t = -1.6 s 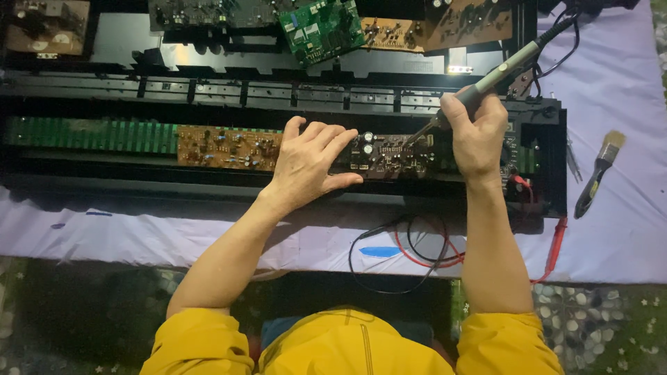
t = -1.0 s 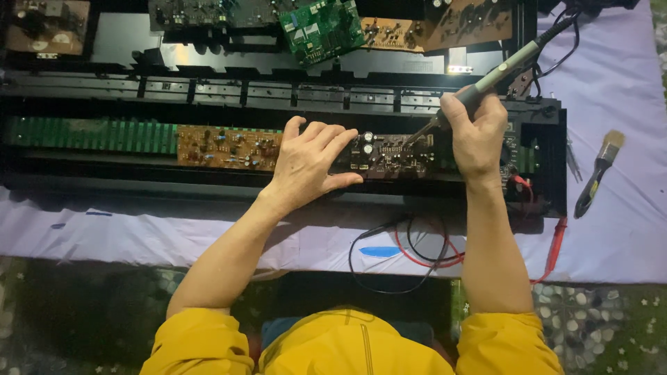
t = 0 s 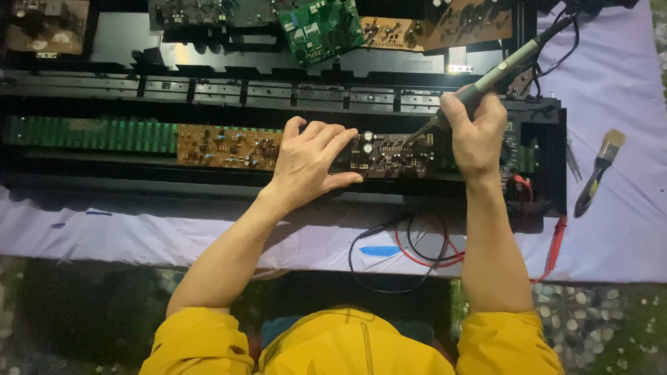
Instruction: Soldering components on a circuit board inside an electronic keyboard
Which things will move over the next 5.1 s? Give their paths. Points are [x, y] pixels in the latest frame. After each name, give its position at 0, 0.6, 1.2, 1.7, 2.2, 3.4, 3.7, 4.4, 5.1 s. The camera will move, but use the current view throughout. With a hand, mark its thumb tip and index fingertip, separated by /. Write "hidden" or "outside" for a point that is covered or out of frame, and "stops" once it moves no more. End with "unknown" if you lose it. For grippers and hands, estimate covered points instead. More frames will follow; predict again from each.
right hand: [446, 91]/[450, 98] [446, 91]/[448, 100] [448, 94]/[453, 100] [441, 98]/[445, 105] [437, 98]/[440, 107] stops

